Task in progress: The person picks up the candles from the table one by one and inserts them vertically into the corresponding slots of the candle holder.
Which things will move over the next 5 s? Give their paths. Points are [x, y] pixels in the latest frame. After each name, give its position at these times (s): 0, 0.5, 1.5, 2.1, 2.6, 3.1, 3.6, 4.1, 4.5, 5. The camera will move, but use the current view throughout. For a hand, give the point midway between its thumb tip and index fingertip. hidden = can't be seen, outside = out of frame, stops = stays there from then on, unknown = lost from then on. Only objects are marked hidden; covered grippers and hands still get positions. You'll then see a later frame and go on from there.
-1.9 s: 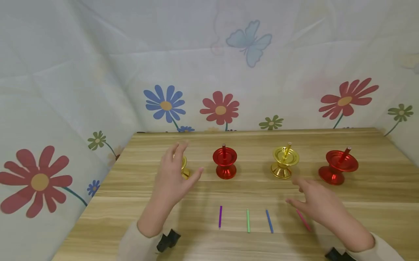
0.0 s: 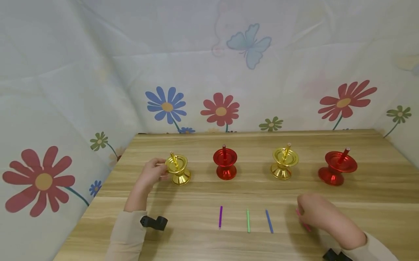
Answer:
pink candle: [303, 220] [298, 212] [299, 212] [292, 202] [281, 188] [264, 172] [245, 169] [226, 163] [216, 160] [208, 156]
right hand: [296, 213] [296, 212] [297, 211] [287, 204] [276, 191] [258, 176] [240, 173] [221, 167] [212, 165] [203, 160]

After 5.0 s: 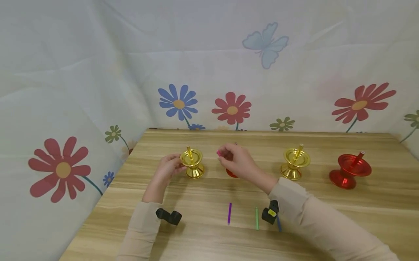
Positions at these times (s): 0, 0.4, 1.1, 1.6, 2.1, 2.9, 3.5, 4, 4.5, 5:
pink candle: [219, 153] [209, 146] [194, 142] [188, 142] stops
left hand: [180, 157] [180, 157] [180, 157] [180, 157] [180, 157] [180, 157] [180, 156] [180, 157] [174, 155] [167, 148]
right hand: [214, 157] [204, 149] [189, 143] [183, 140] [184, 139] [182, 139] [183, 140] [183, 141] [187, 139] [204, 142]

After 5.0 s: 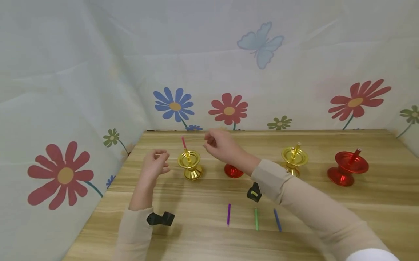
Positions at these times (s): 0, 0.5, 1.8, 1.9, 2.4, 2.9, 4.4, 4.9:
blue candle: [278, 220] [278, 220] [278, 220] [278, 220] [278, 220] [279, 219] [280, 213] [276, 192]
left hand: [165, 151] [175, 148] [214, 150] [215, 150] [218, 150] [220, 152] stops
right hand: [201, 143] [221, 151] [261, 184] [263, 187] [271, 205] [270, 214] [280, 217] [271, 197]

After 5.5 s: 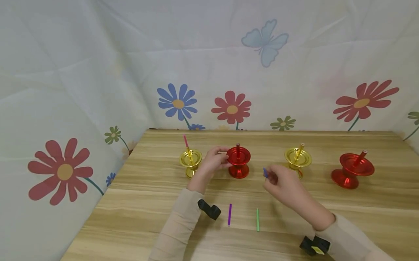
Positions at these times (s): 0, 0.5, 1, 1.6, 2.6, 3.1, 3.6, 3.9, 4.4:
blue candle: [266, 173] [257, 161] [246, 149] [243, 140] [241, 137] stops
right hand: [261, 178] [250, 165] [239, 152] [236, 143] [235, 138] [235, 139] [232, 140] [233, 141] [240, 138]

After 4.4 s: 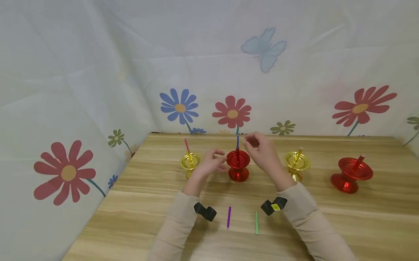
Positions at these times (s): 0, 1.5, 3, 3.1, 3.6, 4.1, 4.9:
green candle: [257, 223] [257, 223] [258, 223] [258, 223] [262, 216] [263, 213] [262, 193]
left hand: [221, 155] [250, 188] [253, 217] [252, 217] [252, 216] [253, 213] [255, 194]
right hand: [239, 141] [303, 139] [301, 159] stops

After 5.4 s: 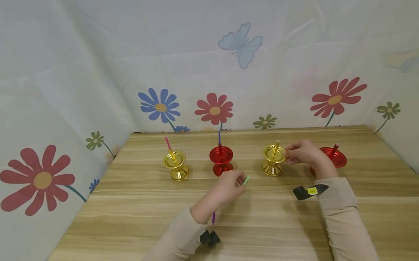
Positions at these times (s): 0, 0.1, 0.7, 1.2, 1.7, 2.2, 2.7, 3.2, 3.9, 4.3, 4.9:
green candle: [246, 181] [246, 178] [261, 164] [269, 147] [274, 140] [277, 135] stops
left hand: [240, 184] [240, 181] [256, 166] [265, 150] [269, 143] [272, 135] [273, 133] [274, 133] [275, 135] [274, 135] [268, 138]

